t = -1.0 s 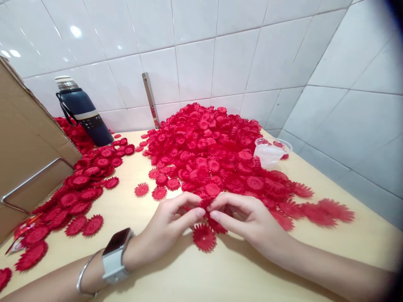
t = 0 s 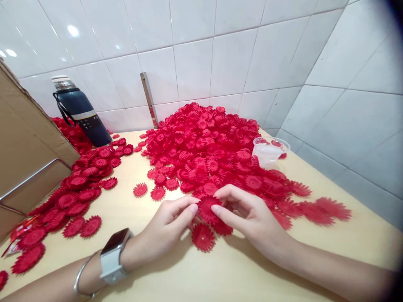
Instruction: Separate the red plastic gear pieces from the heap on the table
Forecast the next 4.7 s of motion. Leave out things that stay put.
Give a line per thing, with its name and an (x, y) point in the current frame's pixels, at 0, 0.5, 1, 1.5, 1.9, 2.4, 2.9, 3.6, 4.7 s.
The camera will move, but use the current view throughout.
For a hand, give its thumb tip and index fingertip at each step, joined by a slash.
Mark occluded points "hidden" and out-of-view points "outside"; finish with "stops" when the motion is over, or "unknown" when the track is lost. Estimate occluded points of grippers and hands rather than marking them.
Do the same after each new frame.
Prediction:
stack of red gear pieces: (208, 209) (209, 208) (210, 211) (209, 210) (208, 215) (207, 215) (214, 210) (217, 205) (212, 202)
thin red gear piece: hidden hidden hidden hidden hidden hidden (193, 200) (186, 211) (186, 211)
left hand: (199, 207)/(204, 223) (201, 211)/(204, 209) (203, 221)/(208, 214) (203, 221)/(208, 213) (211, 229)/(210, 219) (199, 214)/(207, 220) (188, 195)/(191, 202) (179, 186)/(181, 191) (203, 210)/(197, 189)
right hand: (212, 207)/(214, 208) (214, 206)/(212, 208) (211, 210)/(220, 222) (210, 209)/(212, 213) (210, 218)/(212, 223) (210, 218)/(213, 223) (216, 209)/(220, 215) (222, 219)/(230, 220) (215, 210)/(218, 218)

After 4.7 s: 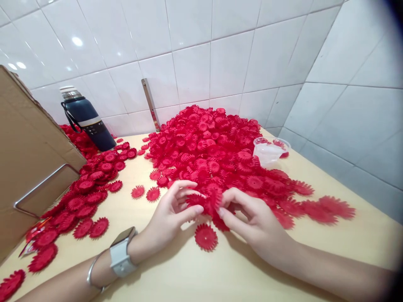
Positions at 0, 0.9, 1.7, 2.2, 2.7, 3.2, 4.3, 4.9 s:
stack of red gear pieces: (213, 202) (209, 201) (209, 202) (209, 202) (210, 200) (211, 208) (210, 212) (211, 214)
left hand: (204, 211)/(199, 191) (196, 197)/(192, 214) (194, 196)/(184, 220) (190, 191)/(185, 219) (194, 195)/(199, 201) (203, 210)/(206, 211) (204, 212)/(205, 202) (205, 214)/(206, 215)
right hand: (217, 210)/(220, 218) (216, 204)/(221, 210) (216, 205)/(222, 213) (216, 206)/(223, 213) (222, 206)/(227, 213) (221, 213)/(215, 208) (212, 210)/(231, 232) (210, 212)/(236, 230)

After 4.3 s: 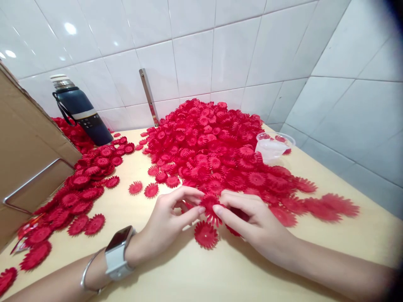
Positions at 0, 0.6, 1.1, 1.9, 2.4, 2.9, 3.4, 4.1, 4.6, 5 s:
stack of red gear pieces: (211, 210) (212, 211) (211, 210) (213, 214) (213, 223) (214, 225) (235, 220) (217, 212) (220, 206) (216, 212)
left hand: (205, 209)/(205, 199) (205, 212)/(207, 213) (206, 213)/(205, 215) (211, 223)/(212, 214) (210, 227)/(212, 230) (211, 227)/(212, 231) (180, 182)/(177, 188) (203, 207)/(202, 229) (203, 210)/(208, 219) (205, 208)/(204, 203)
right hand: (213, 208)/(233, 231) (210, 209)/(238, 228) (211, 211)/(235, 230) (209, 213)/(237, 237) (206, 225)/(216, 251) (205, 229)/(213, 250) (223, 200)/(235, 220) (230, 221)/(227, 237) (217, 212)/(213, 206) (213, 206)/(239, 226)

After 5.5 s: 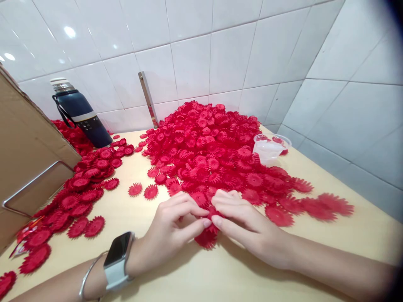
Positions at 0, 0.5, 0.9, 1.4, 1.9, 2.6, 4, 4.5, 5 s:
stack of red gear pieces: (213, 218) (212, 218) (214, 215) (217, 209) (212, 212) (213, 215) (216, 209) (211, 214) (214, 210)
left hand: (208, 221)/(209, 224) (207, 219)/(209, 224) (198, 205)/(200, 211) (189, 192)/(186, 191) (202, 208)/(200, 207) (194, 200)/(197, 205) (183, 186)/(181, 185) (205, 216)/(209, 220) (182, 186)/(182, 188)
right hand: (210, 216)/(230, 235) (210, 215)/(229, 235) (216, 208)/(236, 230) (218, 204)/(241, 220) (212, 207)/(232, 227) (210, 209)/(237, 228) (215, 199)/(234, 219) (207, 218)/(227, 235) (214, 201)/(233, 221)

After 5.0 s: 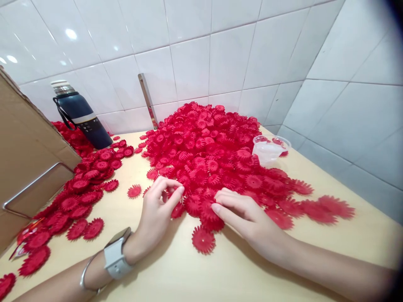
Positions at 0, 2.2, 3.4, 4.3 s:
heap of red gear pieces: (207, 151) (190, 152) (192, 150) (200, 147)
left hand: (181, 188)/(181, 191) outside outside outside/(238, 297)
right hand: (212, 203)/(231, 224) (133, 205)/(127, 194) (124, 181)/(119, 170) (203, 221)/(187, 170)

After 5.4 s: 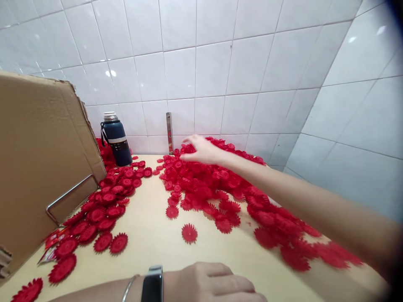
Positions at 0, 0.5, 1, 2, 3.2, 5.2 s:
heap of red gear pieces: (211, 178) (214, 171) (208, 168) (217, 170) (212, 170) (213, 165)
right hand: (184, 162)/(183, 143) (184, 198)/(182, 183) (193, 127)/(197, 117) (292, 257)/(307, 248) (227, 246)/(227, 192) (168, 195)/(167, 188)

